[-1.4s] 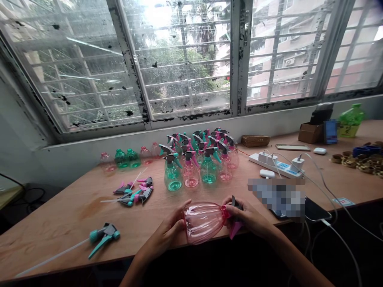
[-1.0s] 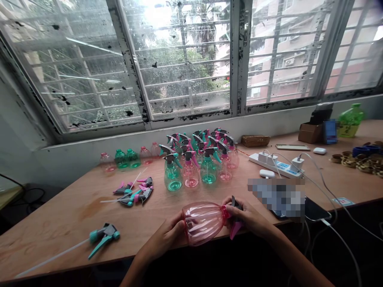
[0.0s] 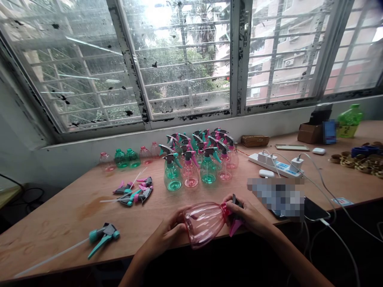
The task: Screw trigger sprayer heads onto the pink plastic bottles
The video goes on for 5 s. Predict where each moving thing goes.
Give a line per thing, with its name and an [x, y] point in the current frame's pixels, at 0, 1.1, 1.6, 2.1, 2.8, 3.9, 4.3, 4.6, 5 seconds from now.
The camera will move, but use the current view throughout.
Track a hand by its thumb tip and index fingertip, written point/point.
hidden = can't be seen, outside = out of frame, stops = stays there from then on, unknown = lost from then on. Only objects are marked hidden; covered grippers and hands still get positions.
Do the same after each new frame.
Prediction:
left hand: [187, 223]/[194, 207] [183, 214]/[192, 207] [185, 219]/[196, 214] [185, 220]/[193, 210] [184, 217]/[193, 207] [184, 216]/[190, 200] [185, 217]/[197, 229] [184, 216]/[189, 198] [184, 216]/[195, 214]
right hand: [226, 204]/[225, 207] [224, 217]/[221, 212] [225, 211]/[224, 214] [225, 210]/[224, 215] [227, 208]/[221, 212] [225, 212]/[221, 212] [226, 214]/[221, 211] [226, 212]/[222, 212] [226, 216]/[222, 213]

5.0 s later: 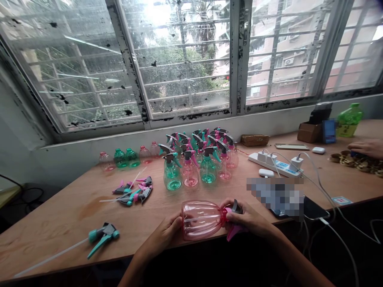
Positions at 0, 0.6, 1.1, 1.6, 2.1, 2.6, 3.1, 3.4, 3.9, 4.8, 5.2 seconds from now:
left hand: [184, 216]/[195, 214] [183, 216]/[191, 204] [184, 216]/[195, 213] [185, 221]/[193, 205] [185, 218]/[195, 212] [185, 220]/[195, 215] [185, 220]/[195, 213] [186, 220]/[193, 205] [184, 217]/[196, 217] [186, 217]/[196, 212] [184, 217]/[191, 202]

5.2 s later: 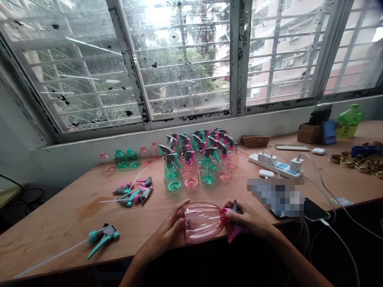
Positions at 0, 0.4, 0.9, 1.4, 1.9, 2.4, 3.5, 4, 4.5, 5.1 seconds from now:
left hand: [185, 217]/[191, 203] [185, 217]/[196, 215] [184, 216]/[193, 209] [184, 215]/[191, 202] [184, 215]/[195, 214] [185, 216]/[191, 203] [185, 217]/[192, 204] [185, 215]/[195, 215] [185, 218]/[194, 216] [184, 215]/[191, 204]

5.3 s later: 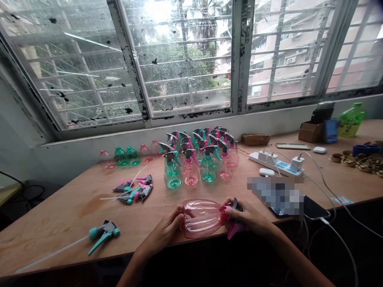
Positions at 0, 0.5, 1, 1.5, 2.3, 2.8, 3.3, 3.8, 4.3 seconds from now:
left hand: [184, 214]/[192, 213] [185, 213]/[191, 201] [184, 214]/[193, 206] [184, 215]/[193, 210] [185, 214]/[197, 221] [183, 213]/[190, 200] [184, 213]/[189, 197] [184, 214]/[194, 208] [184, 213]/[195, 212]

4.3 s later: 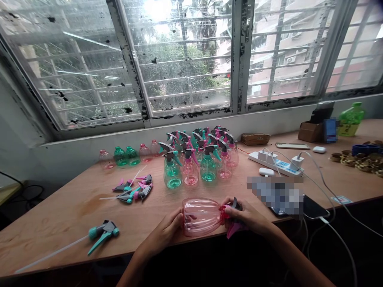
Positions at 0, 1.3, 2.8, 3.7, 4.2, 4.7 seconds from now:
left hand: [184, 213]/[195, 212] [187, 220]/[198, 221] [185, 213]/[197, 225] [184, 212]/[195, 223] [184, 213]/[194, 207] [184, 215]/[192, 202]

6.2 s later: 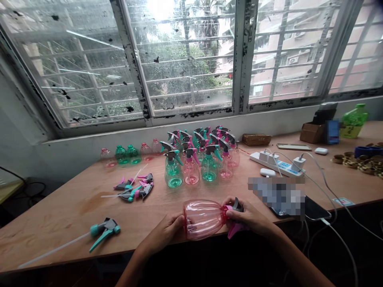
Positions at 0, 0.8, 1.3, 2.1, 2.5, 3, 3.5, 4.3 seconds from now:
left hand: [187, 214]/[198, 223] [187, 214]/[195, 220] [186, 214]/[195, 206] [186, 211]/[197, 224] [185, 212]/[192, 201] [185, 212]/[194, 207] [187, 213]/[196, 227] [186, 214]/[194, 214]

